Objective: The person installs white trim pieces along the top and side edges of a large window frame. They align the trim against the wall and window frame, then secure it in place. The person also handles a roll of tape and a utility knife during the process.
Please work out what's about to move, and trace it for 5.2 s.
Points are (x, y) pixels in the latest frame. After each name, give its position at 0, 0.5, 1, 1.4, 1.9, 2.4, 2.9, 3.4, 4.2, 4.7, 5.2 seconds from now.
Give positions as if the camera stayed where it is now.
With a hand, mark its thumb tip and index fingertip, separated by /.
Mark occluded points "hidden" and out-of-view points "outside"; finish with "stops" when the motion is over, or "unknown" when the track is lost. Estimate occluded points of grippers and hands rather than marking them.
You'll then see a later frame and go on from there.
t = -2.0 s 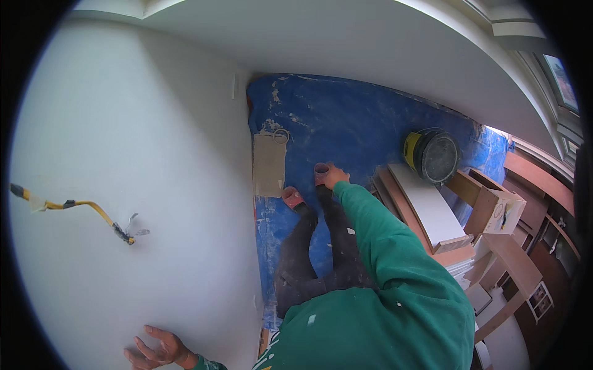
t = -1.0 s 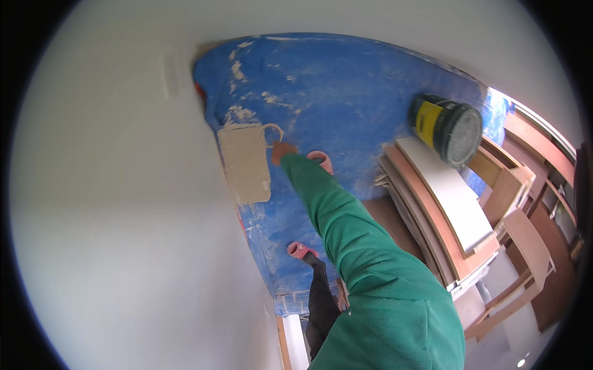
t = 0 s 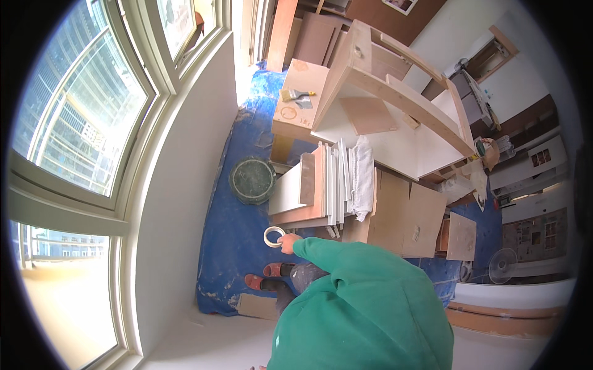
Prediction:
roll of masking tape: (274, 237) (284, 157) (297, 107) (296, 113) stops
utility knife: (359, 52) (359, 52) (359, 52) (311, 66) (251, 91) (133, 315) (127, 345) (128, 346) (127, 343) (133, 316) (102, 322)
left hand: (253, 358)/(242, 359) (249, 339)/(243, 340) (228, 306)/(224, 308) (219, 286)/(215, 288) (173, 325)/(174, 323) (141, 347)/(140, 342) (135, 342)/(135, 339) (136, 345)/(134, 341) (132, 344)/(133, 343) (182, 337)/(187, 337) (173, 329)/(170, 327)
right hand: (283, 250)/(277, 242) (283, 172)/(285, 164) (288, 106)/(291, 98) (365, 58)/(376, 66) (264, 93)/(263, 95) (138, 308)/(133, 307) (127, 337)/(125, 333) (128, 338)/(126, 333) (130, 335)/(125, 331) (138, 310)/(136, 306) (113, 317)/(110, 316)

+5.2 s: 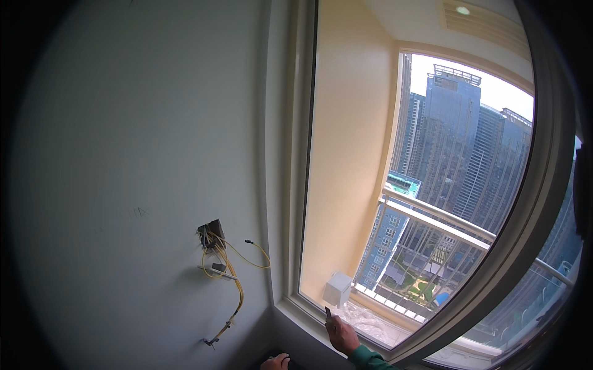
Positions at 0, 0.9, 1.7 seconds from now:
utility knife: (329, 314) outside outside
left hand: (286, 361)/(288, 359) (267, 361)/(265, 360) outside/(371, 359)
right hand: (327, 326)/(329, 322) outside outside

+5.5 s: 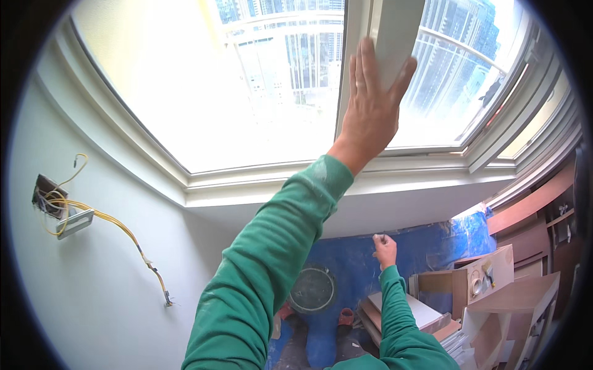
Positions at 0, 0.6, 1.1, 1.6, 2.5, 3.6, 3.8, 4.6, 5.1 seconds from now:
left hand: (388, 95)/(413, 58) (197, 295)/(192, 294) (40, 210)/(32, 199) unknown
right hand: (376, 234)/(374, 239) (376, 49)/(399, 44) (377, 49)/(395, 49) (377, 90)/(393, 83) unknown

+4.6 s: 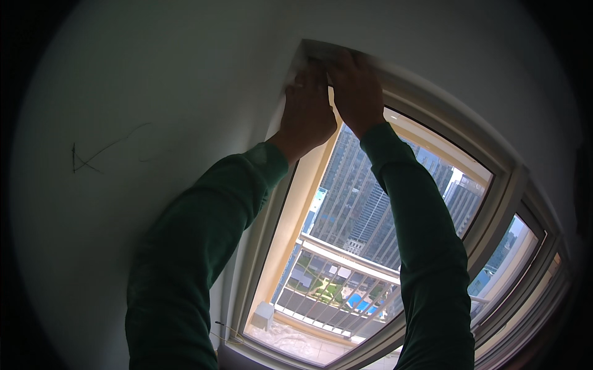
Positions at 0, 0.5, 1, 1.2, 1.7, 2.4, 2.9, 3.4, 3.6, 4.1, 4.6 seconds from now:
utility knife: (320, 62) hidden hidden hidden (320, 64) (320, 60) (321, 56) (321, 56) (322, 55) (328, 55) (343, 69)
left hand: (326, 105)/(321, 66) (323, 106)/(321, 65) (324, 105)/(319, 66) (323, 104)/(319, 65) (302, 68)/(303, 61) (317, 89)/(315, 70) (319, 89)/(317, 68) (317, 90)/(315, 68) (318, 89)/(314, 64) (320, 89)/(315, 66) (301, 54)/(302, 49)
right hand: (337, 77)/(329, 65) (339, 75)/(332, 67) (338, 74)/(334, 69) (337, 73)/(334, 70) (330, 76)/(330, 74) (332, 74)/(334, 71) (335, 61)/(336, 62) (335, 63)/(336, 64) (335, 61)/(337, 63) (343, 65)/(340, 61) (358, 79)/(352, 75)

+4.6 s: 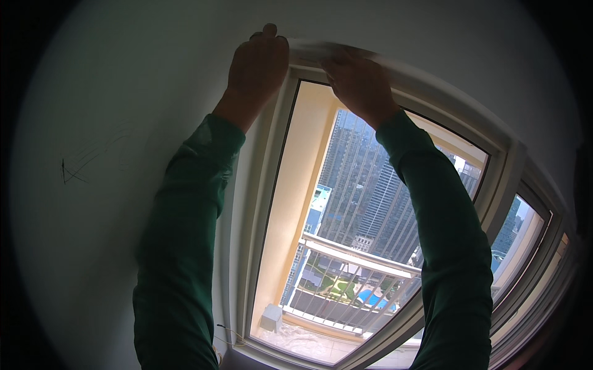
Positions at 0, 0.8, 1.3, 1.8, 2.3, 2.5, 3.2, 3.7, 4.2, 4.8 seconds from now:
utility knife: (317, 61) (304, 58) (299, 59) (281, 49) hidden hidden hidden hidden hidden hidden
right hand: (334, 69)/(328, 65) (321, 73)/(316, 66) (316, 70)/(309, 61) (297, 66)/(289, 57) (293, 68)/(288, 62) (296, 68)/(292, 65) (296, 69)/(294, 66) (297, 68)/(291, 61) (296, 70)/(291, 64) (298, 71)/(291, 67)

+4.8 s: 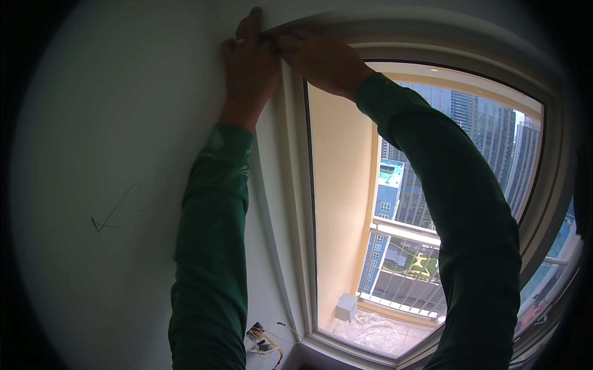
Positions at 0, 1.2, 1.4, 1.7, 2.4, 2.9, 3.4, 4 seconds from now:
left hand: (273, 49)/(268, 37) (274, 50)/(269, 40) (274, 51)/(270, 41) (273, 50)/(268, 38) (273, 49)/(269, 40) (274, 49)/(269, 40) (272, 48)/(266, 41) (297, 104)/(293, 99)
right hand: (300, 59)/(291, 58) (300, 59)/(287, 55) (300, 59)/(287, 54) (297, 60)/(289, 59) (300, 57)/(290, 56) (304, 57)/(289, 52) (321, 54)/(308, 47) (568, 209)/(575, 201)

